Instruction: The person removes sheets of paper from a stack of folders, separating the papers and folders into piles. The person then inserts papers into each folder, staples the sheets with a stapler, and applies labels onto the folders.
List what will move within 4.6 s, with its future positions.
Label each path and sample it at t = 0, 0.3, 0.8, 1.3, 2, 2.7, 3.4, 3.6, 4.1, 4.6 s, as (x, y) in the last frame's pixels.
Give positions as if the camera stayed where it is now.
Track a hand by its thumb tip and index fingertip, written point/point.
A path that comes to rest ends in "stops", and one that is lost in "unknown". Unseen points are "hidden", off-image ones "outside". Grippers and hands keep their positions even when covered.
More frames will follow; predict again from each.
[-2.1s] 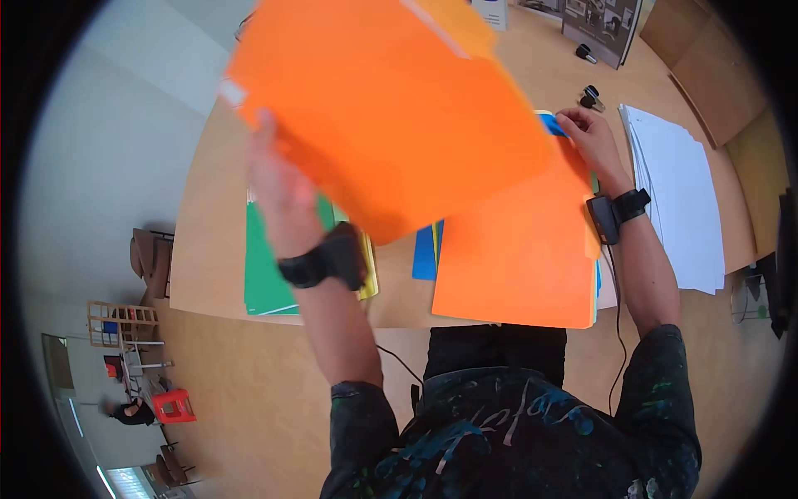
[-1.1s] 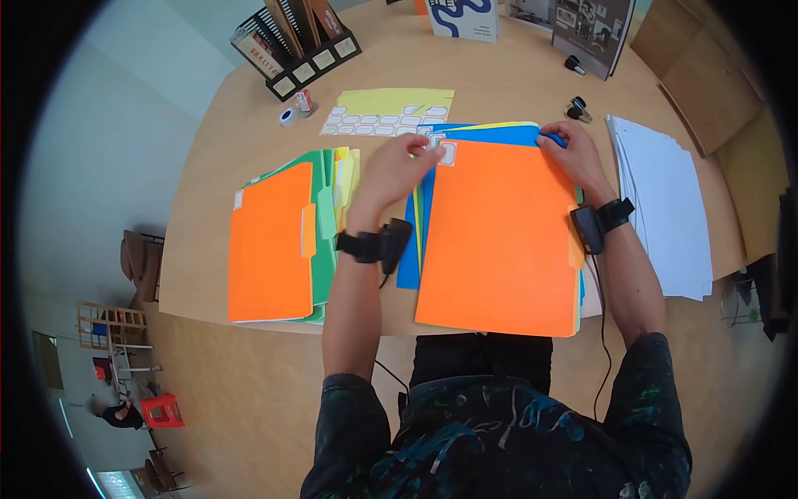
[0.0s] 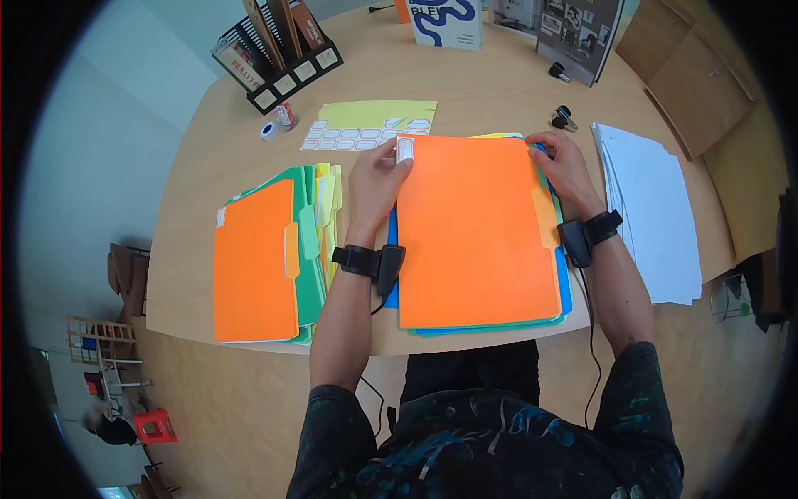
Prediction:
orange file folder: (478, 232) (477, 231) (478, 228) (484, 245) (419, 247) (407, 253) (359, 254) stops
white paper sheets: hidden hidden hidden hidden hidden (653, 207) (461, 239) (469, 241) (469, 254) (467, 254)
left hand: (409, 161)/(393, 141) (412, 162)/(397, 137) (407, 158)/(399, 134) (420, 156)/(420, 154) (378, 155)/(393, 150) (370, 168)/(384, 161) (343, 173)/(355, 166) (345, 166)/(357, 160) (344, 161)/(357, 155) (353, 156)/(365, 152)
right hand: (532, 149)/(530, 142) (533, 150)/(530, 143) (540, 127)/(533, 129) (526, 146)/(519, 145) (569, 121)/(566, 133) (644, 144)/(647, 153) (487, 294)/(473, 260) (471, 275)/(469, 207) (482, 302)/(455, 235) (488, 274)/(459, 203)

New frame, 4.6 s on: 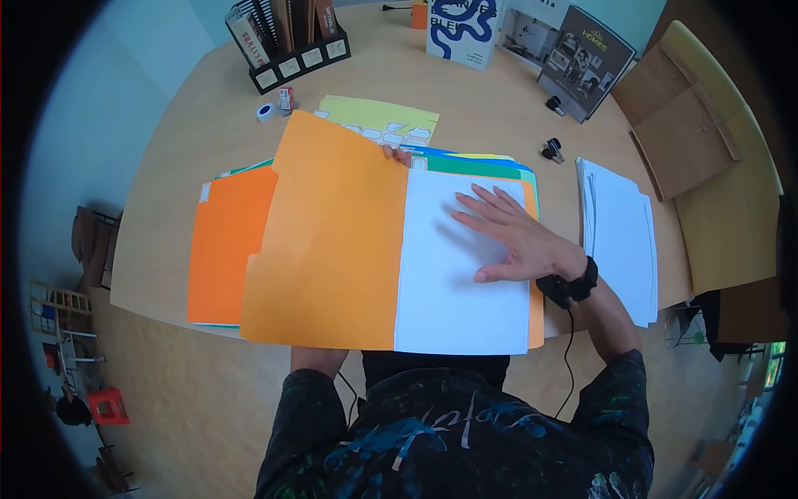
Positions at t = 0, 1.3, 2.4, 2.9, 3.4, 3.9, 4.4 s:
orange file folder: (378, 253) (380, 252) (383, 252) (385, 249) (484, 263) (474, 269) (473, 267)
left hand: (369, 156)/(378, 153) (396, 147)/(397, 147) (425, 150)/(417, 151) (439, 154)/(426, 157) (431, 180)/(422, 166) (427, 176)/(423, 165) (426, 162)/(421, 159)
right hand: (477, 281)/(458, 215) (534, 144)/(549, 140) (540, 145)/(559, 140) (495, 214)/(509, 195) (520, 194)/(514, 177) (436, 150)/(427, 133) (432, 172)/(436, 151)

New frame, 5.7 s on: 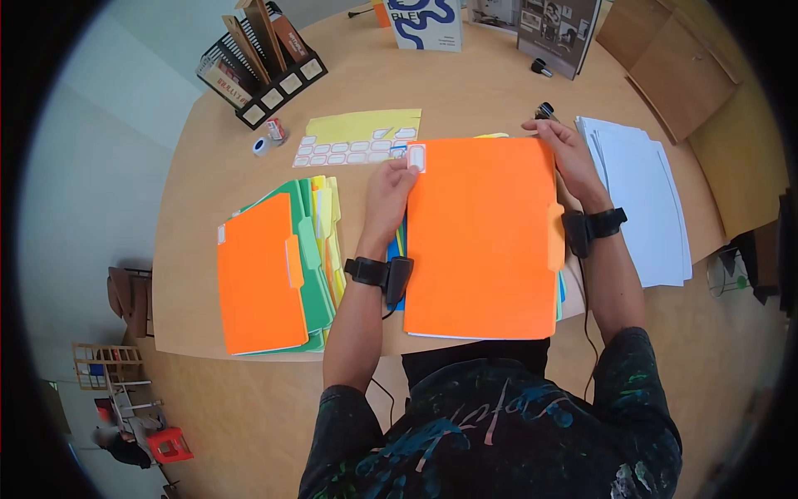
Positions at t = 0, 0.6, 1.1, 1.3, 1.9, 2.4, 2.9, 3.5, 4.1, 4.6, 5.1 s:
orange file folder: (481, 237) (477, 234) (475, 235) (473, 235) (322, 180) (269, 268) (244, 285) stops
green file folder: hidden hidden hidden hidden (487, 236) (487, 236) (467, 242) (479, 242) (483, 244) (405, 259) (412, 258)
left hand: (416, 169)/(413, 164) (401, 169)/(401, 157) (405, 164)/(405, 159) (410, 165)/(410, 161) (221, 167)/(210, 151) (222, 235)/(202, 233) (410, 155)/(404, 145) (420, 168)/(416, 155) (419, 166)/(420, 161) (378, 160)/(383, 163) (375, 173)/(380, 176)
right hand: (538, 126)/(524, 131) (520, 161)/(518, 132) (519, 165)/(517, 135) (517, 165)/(515, 134) (521, 149)/(517, 142) (516, 170)/(536, 138) (518, 145)/(515, 141) (516, 155)/(512, 140) (516, 153)/(513, 136) (579, 122)/(582, 117) (609, 147)/(618, 154)

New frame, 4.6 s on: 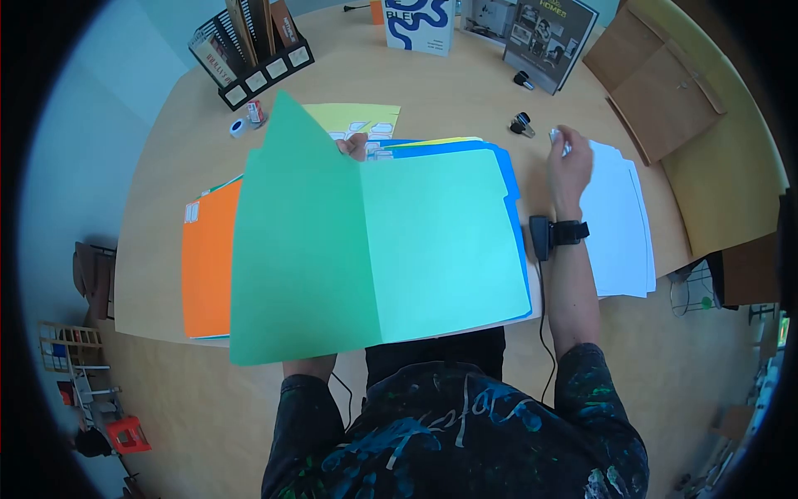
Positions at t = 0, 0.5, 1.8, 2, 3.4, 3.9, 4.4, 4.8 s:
green file folder: (370, 249) (377, 249) (376, 250) (376, 250) (351, 249) (355, 250) stops
white paper sheets: hidden (605, 208) (601, 208) (601, 205) (437, 247) (441, 247) (444, 244) (447, 246)
left hand: (353, 150)/(357, 154) (349, 163)/(353, 166) (339, 161)/(343, 166) (335, 161)/(339, 166) (334, 159)/(338, 165) (340, 155)/(343, 163) (349, 150)/(353, 159) (358, 146)/(361, 156)
right hand: (554, 134)/(557, 129) (581, 160)/(589, 168) (589, 169)/(594, 170) (593, 163)/(598, 168) (445, 274)/(423, 210) (446, 267)/(418, 218) (443, 258)/(420, 218) (487, 129)/(494, 106)

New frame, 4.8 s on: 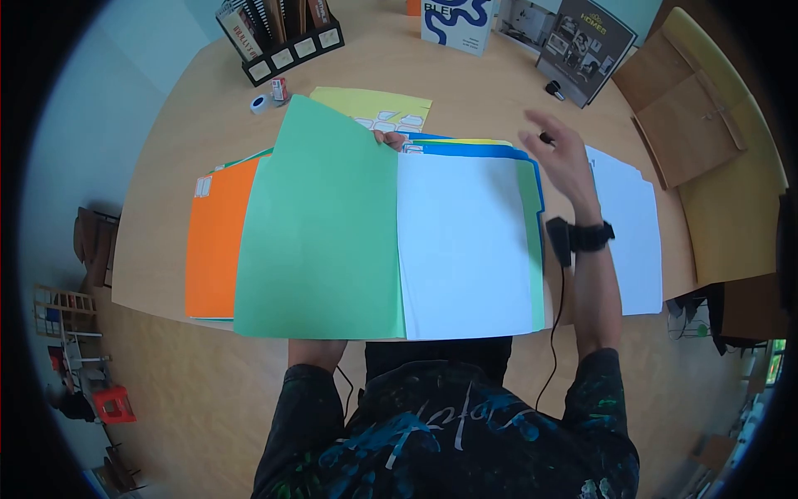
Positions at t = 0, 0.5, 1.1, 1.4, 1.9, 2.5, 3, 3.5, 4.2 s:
green file folder: (380, 242) (381, 241) (381, 240) (386, 239) (387, 241) (483, 248) (473, 248) (468, 247) (467, 252)
small black stamp: (546, 138) (492, 120) (536, 125) (549, 132) stops
left hand: (387, 136)/(390, 146) (378, 136)/(379, 147) (379, 134)/(378, 142) (398, 139)/(394, 146) (393, 134)/(400, 137) (432, 164)/(422, 150) (425, 161)/(416, 148) (406, 141)/(408, 141) (409, 164)/(406, 149)
right hand: (523, 136)/(531, 113) (480, 134)/(489, 122) (519, 127)/(529, 124) (534, 135)/(548, 130) (486, 227)/(480, 190) (509, 197)/(503, 175) (476, 116)/(474, 115) (417, 156)/(413, 130) (502, 119)/(497, 121)

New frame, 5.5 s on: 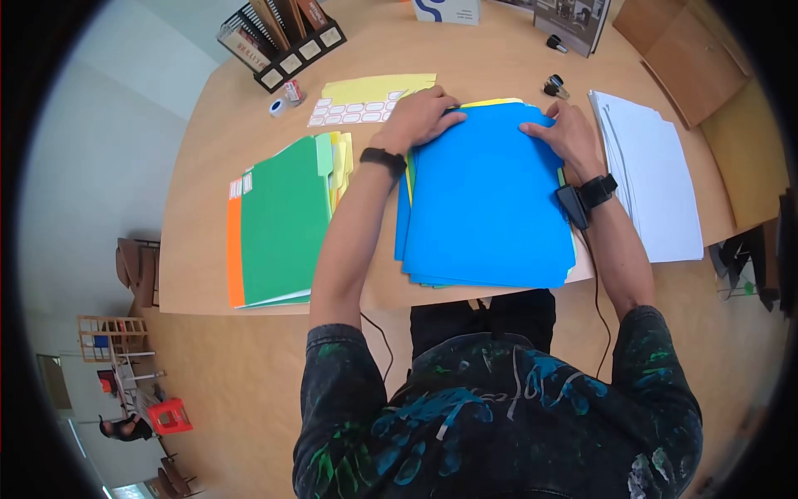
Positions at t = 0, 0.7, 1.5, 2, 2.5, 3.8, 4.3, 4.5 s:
blue file folder: (489, 193) (497, 193) (499, 187) (432, 205) (437, 196) (413, 190) stops
white paper sheets: hidden hidden (654, 179) (653, 179) (635, 143) (503, 184) stops
left hand: (463, 114)/(456, 103) (451, 110)/(444, 94) (416, 101)/(423, 103) (371, 105)/(394, 108) stops
right hand: (524, 126)/(549, 114) (538, 95)/(536, 100) (607, 111)/(624, 104) (615, 113)/(618, 123) (613, 84)/(617, 86) (499, 190)/(481, 134) (496, 175)/(485, 118) (537, 87)/(551, 55)

